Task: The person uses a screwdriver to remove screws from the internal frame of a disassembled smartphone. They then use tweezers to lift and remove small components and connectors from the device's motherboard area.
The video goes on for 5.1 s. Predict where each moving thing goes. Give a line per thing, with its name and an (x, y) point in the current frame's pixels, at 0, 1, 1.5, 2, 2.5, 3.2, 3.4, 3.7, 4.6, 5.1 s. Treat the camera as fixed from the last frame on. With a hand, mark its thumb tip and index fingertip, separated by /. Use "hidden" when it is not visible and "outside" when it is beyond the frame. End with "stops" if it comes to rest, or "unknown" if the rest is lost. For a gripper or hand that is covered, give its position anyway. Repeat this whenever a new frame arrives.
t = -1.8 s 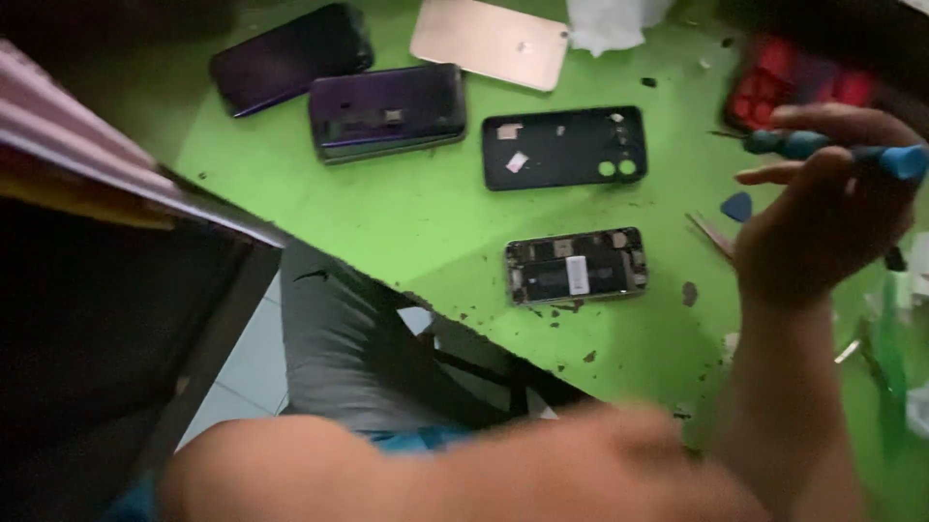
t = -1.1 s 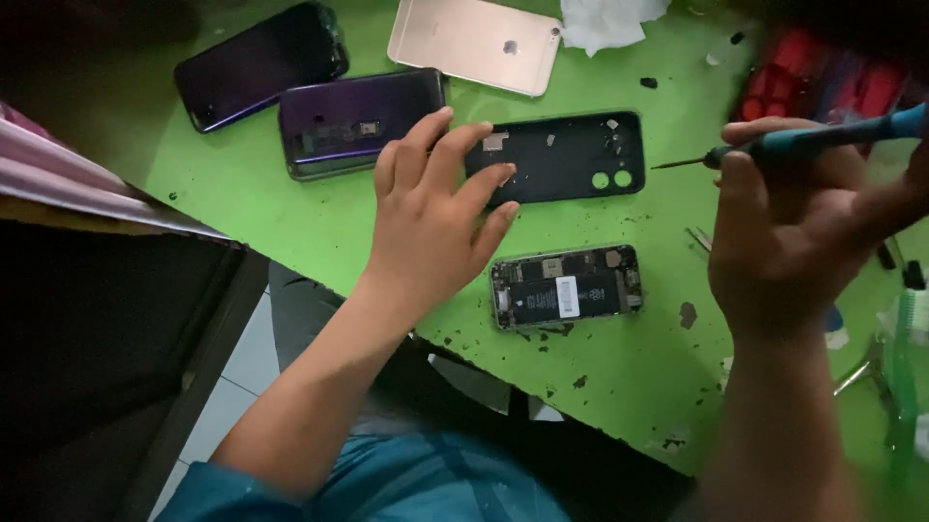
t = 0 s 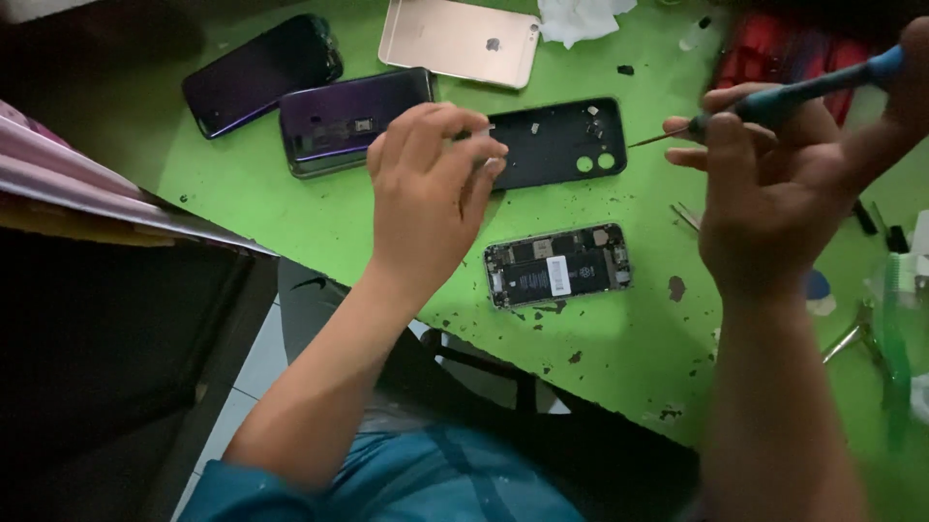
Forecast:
blue and black precision screwdriver: (784, 99) (781, 158) (791, 169) (789, 167) (784, 172) (796, 192) (798, 191) (799, 194) (796, 203) (801, 203)
left hand: (500, 156)/(502, 153) (589, 217)/(580, 201) (603, 231)/(592, 215) (601, 226)/(587, 216) (591, 208)/(582, 196) (601, 226)/(591, 213) stops
right hand: (734, 103)/(902, 62) (721, 173)/(868, 167) (727, 184)/(876, 184) (729, 179)/(886, 182) (713, 182)/(872, 202) (719, 191)/(882, 215) (719, 195)/(882, 220) (725, 194)/(889, 215) (725, 212)/(887, 240) (729, 213)/(900, 247)

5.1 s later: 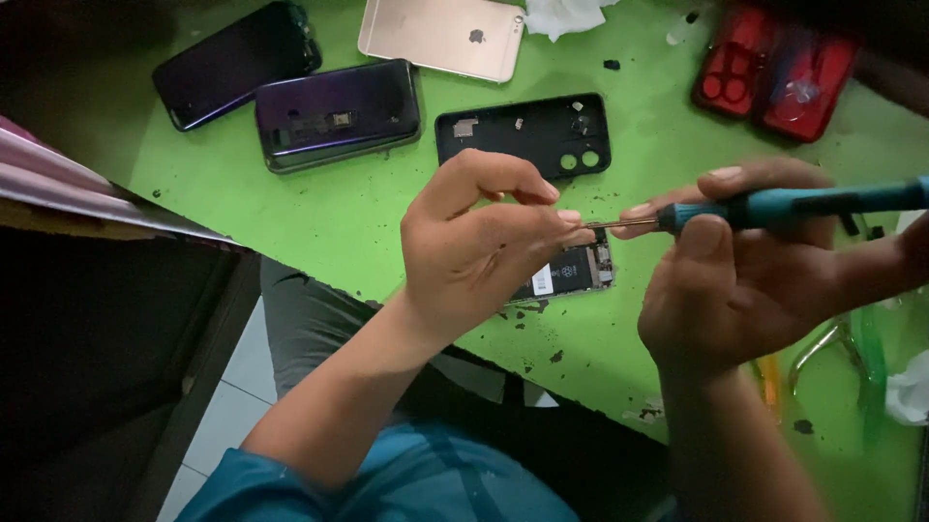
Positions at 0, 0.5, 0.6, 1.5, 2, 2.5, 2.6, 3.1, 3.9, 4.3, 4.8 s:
blue and black precision screwdriver: (784, 206) (780, 205) (776, 204) (815, 158) (714, 248) (685, 243) (695, 242) (696, 243) (773, 251) (764, 234) (704, 232)
left hand: (574, 233)/(570, 218) (572, 229)/(568, 215) (574, 227)/(569, 212) (557, 310)/(547, 245) (550, 297)/(574, 259) (555, 306)/(583, 260) (553, 304)/(584, 260) (551, 303)/(581, 258) (549, 290)/(592, 261) (559, 290)/(598, 261) (561, 300)/(591, 259)
right hand: (713, 213)/(881, 255) (717, 214)/(888, 257) (716, 215)/(887, 257) (762, 179)/outside (682, 240)/(794, 250) (656, 240)/(748, 238) (670, 238)/(763, 240) (670, 239)/(763, 244) (730, 245)/(868, 254) (724, 233)/(836, 236) (719, 224)/(759, 227)

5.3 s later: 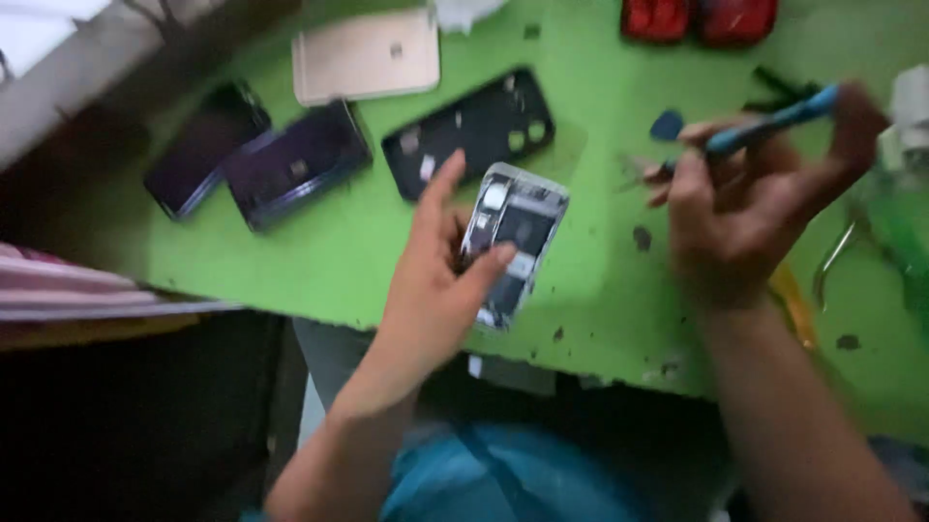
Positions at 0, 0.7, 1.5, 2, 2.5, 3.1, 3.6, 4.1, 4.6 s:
blue and black precision screwdriver: (748, 133) (719, 147) (720, 150) (741, 158) (661, 264) (615, 287) (650, 292) (606, 300) (592, 293)
disassembled smartphone with exposed battery: (511, 246) (497, 270) (488, 276) (487, 263) (491, 291) (482, 293) (482, 300) (475, 299) (468, 300)
left hand: (511, 253)/(474, 165) (497, 258)/(466, 162) (486, 269)/(465, 175) (484, 253)/(466, 170) (489, 278)/(469, 204) (484, 284)/(459, 205) (480, 286)/(464, 206) (477, 291)/(453, 212) (474, 295)/(449, 214)
right hand: (696, 146)/(837, 102) (678, 166)/(804, 87) (679, 161)/(801, 91) (703, 157)/(822, 117) (636, 241)/(800, 310) (572, 259)/(717, 348) (615, 259)/(786, 370) (571, 265)/(711, 381) (557, 262)/(682, 360)

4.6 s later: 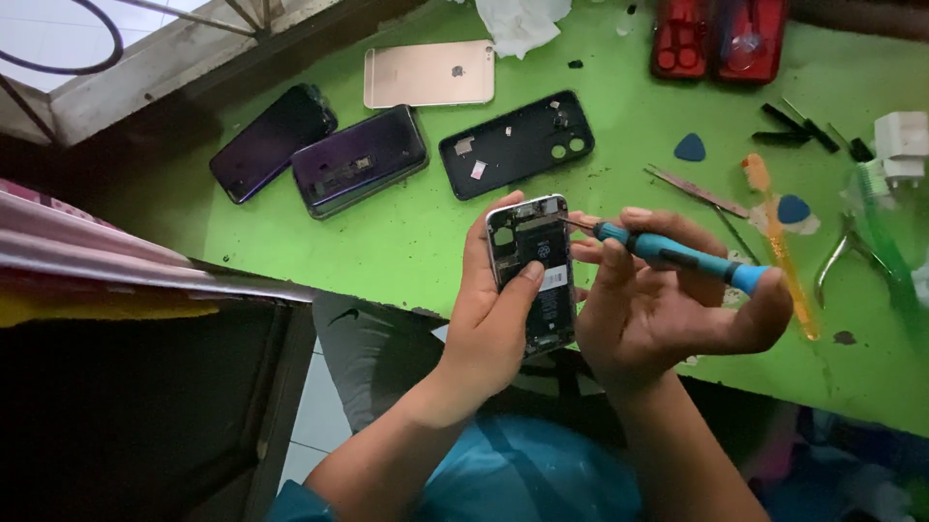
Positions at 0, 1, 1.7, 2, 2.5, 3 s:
blue and black precision screwdriver: (663, 251) (642, 233) (605, 226) (612, 224) (596, 220) (593, 218)
disassembled smartphone with exposed battery: (531, 274) (520, 259) stops
left hand: (538, 269)/(517, 200) (529, 256)/(517, 199) (529, 257)/(517, 191) (526, 257)/(515, 190) stops
right hand: (620, 237)/(754, 281) (631, 238)/(691, 226) (593, 243)/(624, 229) (591, 236)/(625, 243) (583, 227)/(622, 235) (568, 229)/(613, 234)

